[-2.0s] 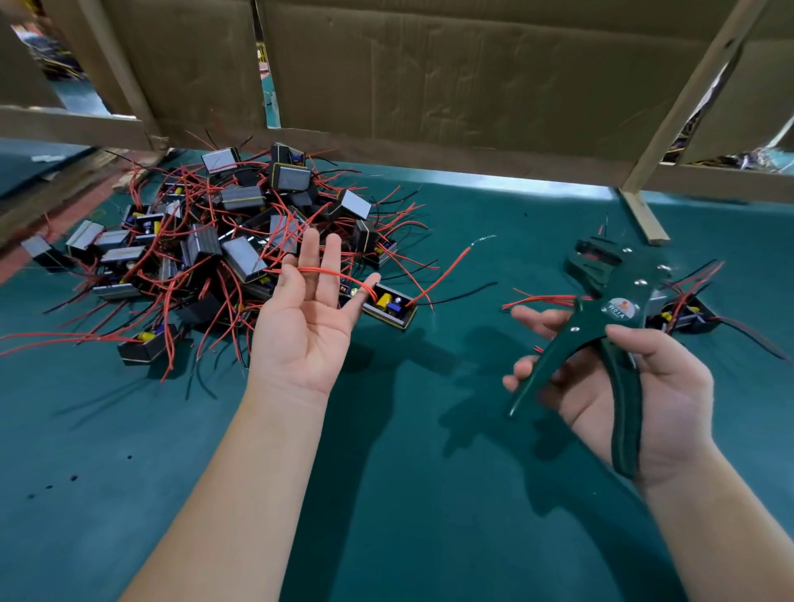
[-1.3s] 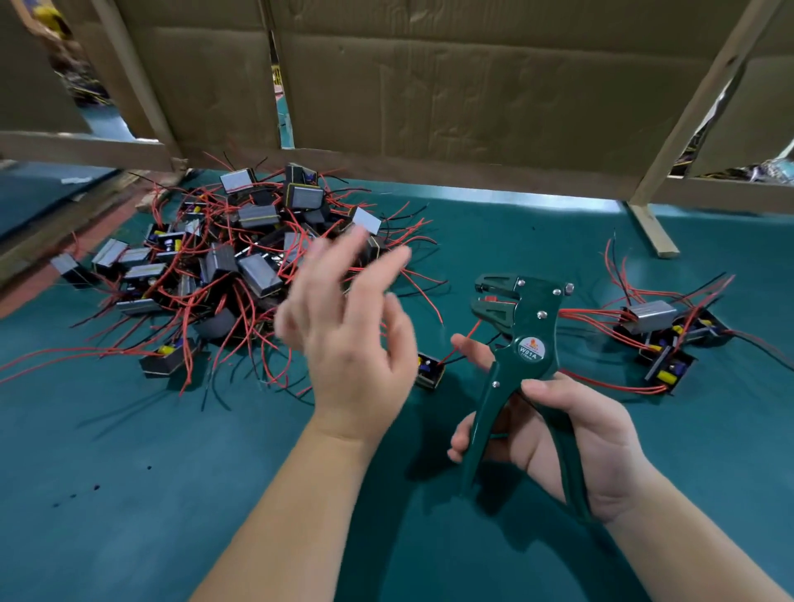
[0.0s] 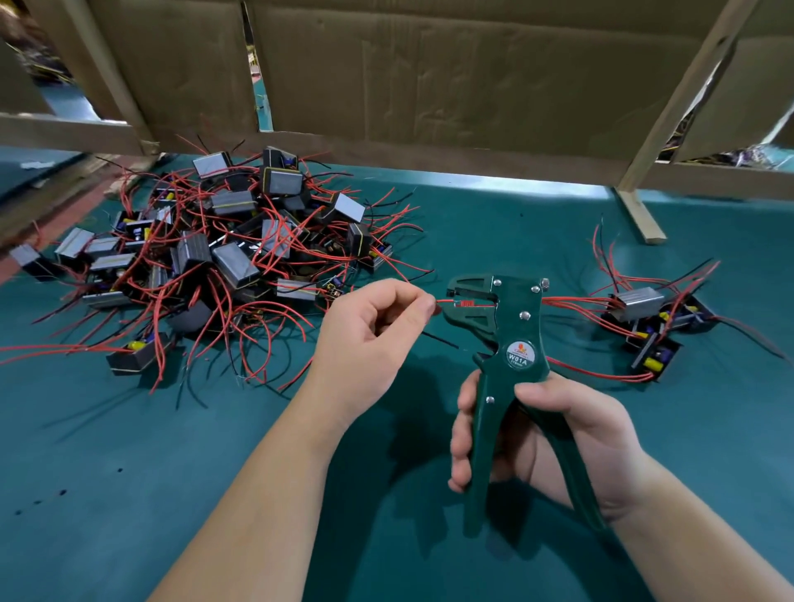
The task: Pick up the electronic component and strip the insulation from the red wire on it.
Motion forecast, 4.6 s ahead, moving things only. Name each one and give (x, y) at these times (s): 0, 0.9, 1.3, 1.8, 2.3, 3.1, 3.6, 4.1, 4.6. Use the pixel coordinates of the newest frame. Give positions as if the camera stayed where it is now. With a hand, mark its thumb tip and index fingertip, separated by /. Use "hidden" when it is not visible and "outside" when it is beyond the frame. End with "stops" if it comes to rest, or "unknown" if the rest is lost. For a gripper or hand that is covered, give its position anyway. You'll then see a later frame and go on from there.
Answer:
green wire stripper: (516, 357) (517, 360) (517, 359) (546, 331) (496, 356) (510, 359) (534, 342) (479, 372) (614, 316)
electronic component with red wires: hidden hidden hidden hidden hidden hidden hidden (424, 360) (507, 299)
left hand: (429, 299)/(433, 318) (432, 302)/(431, 319) (431, 300)/(434, 311) (412, 305)/(420, 304) (419, 299)/(422, 308) (429, 304)/(429, 314) (429, 309)/(443, 333) (422, 291)/(431, 292) (334, 306)/(333, 259)
right hand: (509, 399)/(453, 408) (500, 407)/(464, 416) (495, 400)/(465, 417) (534, 352)/(481, 359) (495, 387)/(440, 407) (496, 397)/(456, 416) (509, 368)/(492, 389) (475, 426)/(405, 402) (573, 339)/(548, 322)

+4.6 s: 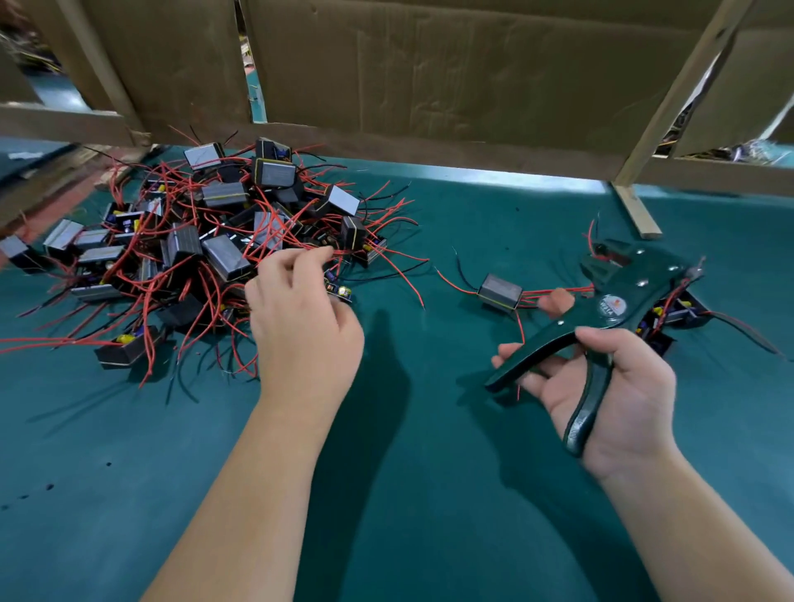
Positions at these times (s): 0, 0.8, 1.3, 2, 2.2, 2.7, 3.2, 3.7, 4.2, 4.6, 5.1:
green wire stripper: (607, 310) (610, 294) (579, 290) (561, 302) (553, 305) (536, 312) (507, 332) (529, 317) (555, 309) (591, 303) (559, 308)
electronic component with red wires: (500, 293) (532, 272) stops
electronic component with red wires: hidden hidden hidden (464, 285) (463, 301) (461, 318) (441, 369) (441, 349) (442, 365) (404, 315) (409, 313)
left hand: (327, 300)/(325, 253) (320, 313)/(311, 254) (333, 272)/(340, 263) (438, 323)/(454, 309) (436, 337)/(458, 327) (471, 343)/(472, 331) (466, 316)/(477, 320) (412, 357)/(455, 326) (453, 381)/(448, 364) (399, 294)/(415, 302) (397, 293)/(385, 274)
right hand: (566, 333)/(541, 316) (581, 302)/(559, 297) (560, 300)/(537, 294) (583, 308)/(488, 291) (573, 326)/(466, 305) (553, 329)/(454, 315) (521, 355)/(444, 357) (539, 336)/(456, 321) (566, 319)/(483, 309) (601, 313)/(525, 308) (560, 343)/(457, 303)

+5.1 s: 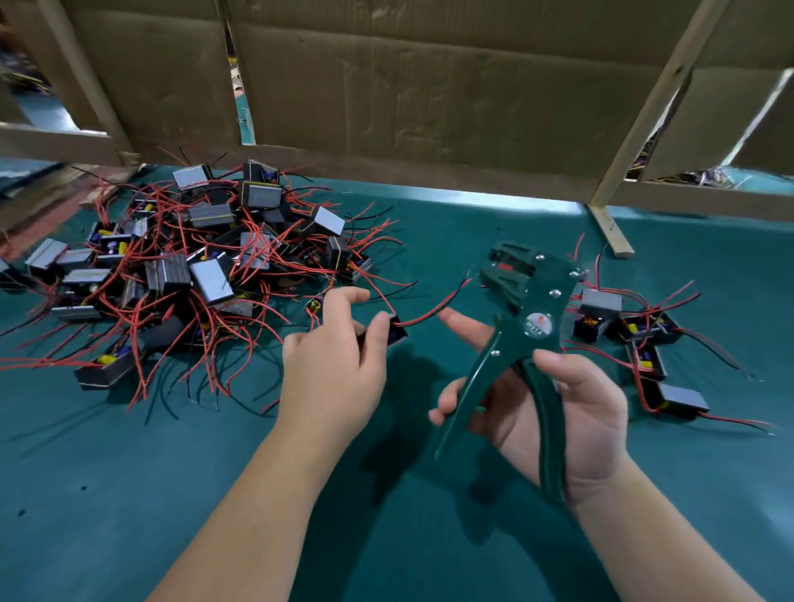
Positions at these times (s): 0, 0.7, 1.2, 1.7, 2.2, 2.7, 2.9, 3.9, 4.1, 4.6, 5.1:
green wire stripper: (531, 328) (509, 334) (522, 337) (485, 367) (492, 365) (492, 367) (491, 369) (503, 350) (488, 357) (480, 370) (476, 372)
electronic component with red wires: (392, 331) (415, 373) hidden hidden hidden hidden hidden hidden hidden hidden hidden
left hand: (380, 312)/(368, 293) (425, 334)/(443, 336) (402, 314)/(405, 340) (410, 318)/(415, 347) (409, 317)/(408, 336) (408, 320)/(409, 339) (409, 322)/(411, 338) (387, 306)/(365, 346) (407, 322)/(357, 333) (397, 326)/(332, 307) (393, 313)/(327, 304)
right hand: (530, 361)/(437, 322) (510, 365)/(421, 341) (529, 364)/(451, 360) (488, 411)/(430, 416) (483, 403)/(436, 413) (485, 406)/(440, 416) (482, 412)/(441, 421) (504, 375)/(453, 381) (495, 388)/(439, 395) (486, 397)/(437, 421) (480, 407)/(428, 424)

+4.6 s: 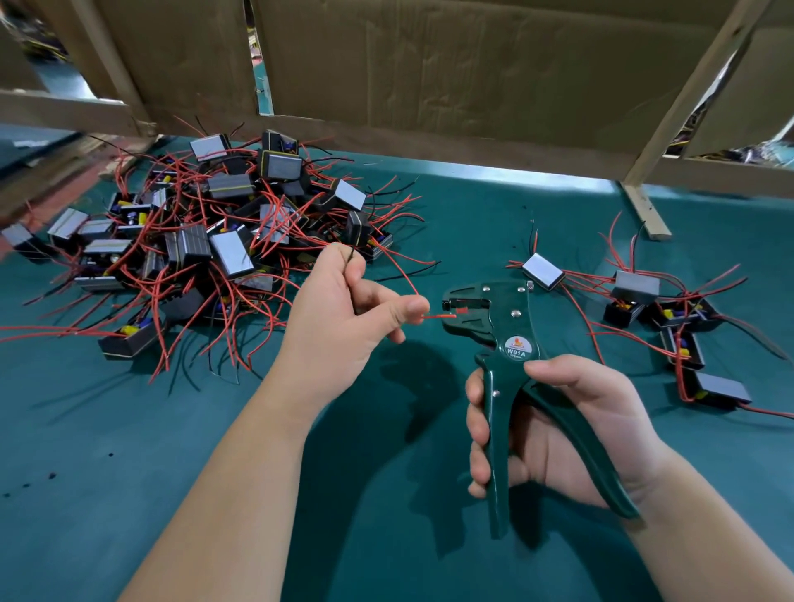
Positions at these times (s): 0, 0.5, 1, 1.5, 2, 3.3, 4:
green wire stripper: (514, 351) (511, 353) (514, 354) (529, 341) (510, 341) (624, 309) (623, 308)
electronic component with red wires: hidden hidden hidden hidden (418, 343) (557, 317) hidden
electronic component with red wires: (231, 253) (231, 253) (231, 253) (231, 253) (231, 253) (230, 249) (244, 221)
left hand: (423, 303)/(355, 282) (419, 291)/(351, 278) (426, 295)/(358, 282) (398, 267)/(398, 281) (397, 271)/(415, 282) (273, 270)/(275, 253) (298, 266)/(270, 217)
right hand: (521, 380)/(465, 403) (515, 390)/(456, 406) (506, 399)/(463, 410) (492, 361)/(495, 403) (510, 392)/(427, 376) (600, 321)/(571, 311) (593, 324)/(578, 324)

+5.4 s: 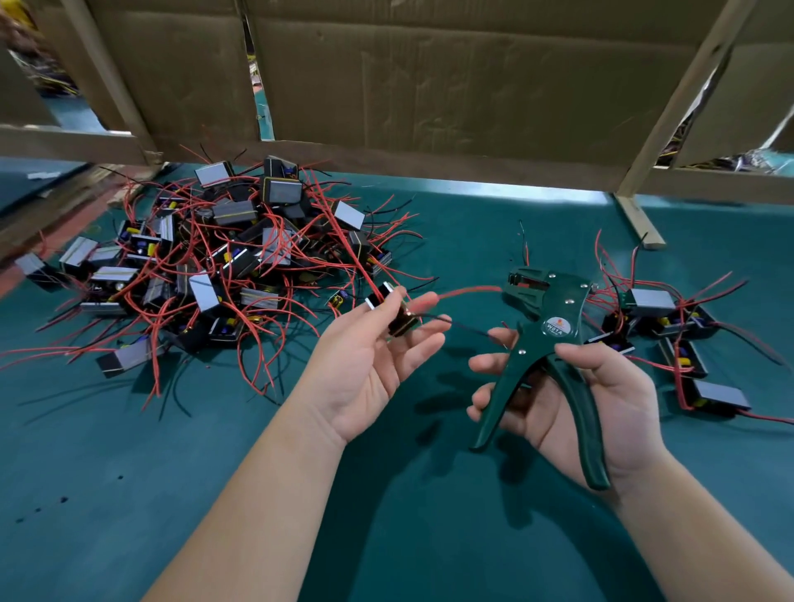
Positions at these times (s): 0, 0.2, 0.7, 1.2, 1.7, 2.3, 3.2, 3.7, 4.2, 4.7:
green wire stripper: (551, 330) (552, 331) (550, 331) (547, 332) (549, 332) (516, 362) (525, 359) (537, 357) (513, 355) (508, 366)
electronic component with red wires: (393, 310) (398, 303) (406, 309) (391, 295) (364, 285) (331, 271) (341, 272) (348, 291) (306, 289) (315, 293)
left hand: (401, 291)/(416, 294) (400, 303)/(418, 298) (403, 310)/(415, 290) (390, 295)/(400, 278) (391, 291)/(414, 290) (381, 280)/(354, 243) (404, 292)/(370, 245) (402, 295)/(391, 287) (354, 271)/(372, 266) (381, 284)/(369, 268)
right hand: (561, 361)/(483, 337) (563, 360)/(484, 338) (563, 363)/(484, 338) (557, 360)/(484, 338) (553, 359)/(484, 338) (512, 408)/(459, 397) (518, 410)/(469, 398) (496, 375)/(491, 410) (515, 395)/(454, 388) (501, 404)/(438, 401)

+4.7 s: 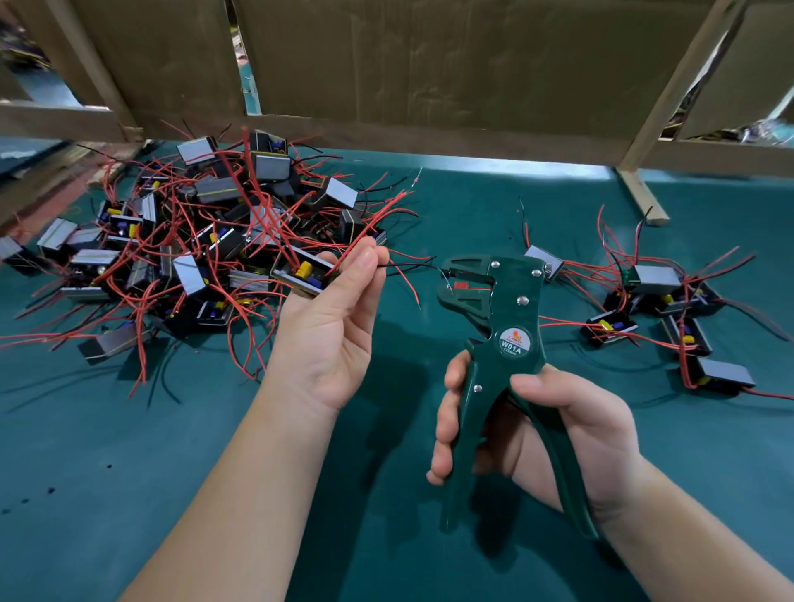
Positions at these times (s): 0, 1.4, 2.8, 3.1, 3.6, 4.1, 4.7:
green wire stripper: (509, 345) (531, 336) (528, 344) (531, 347) (556, 322) (544, 319) (541, 319)
electronic component with red wires: (304, 272) (329, 278) (314, 268) (312, 267) (349, 291) (395, 297) (459, 310)
left hand: (373, 262)/(360, 245) (408, 278)/(369, 259) (394, 275)/(357, 251) (392, 272)/(357, 249) (394, 264)/(398, 277) (430, 332)/(431, 268) (441, 296)/(472, 261)
right hand: (501, 385)/(434, 384) (527, 375)/(463, 368) (511, 396)/(460, 385) (502, 394)/(465, 391) (518, 332)/(508, 367) (542, 353)/(459, 328) (529, 376)/(449, 305)

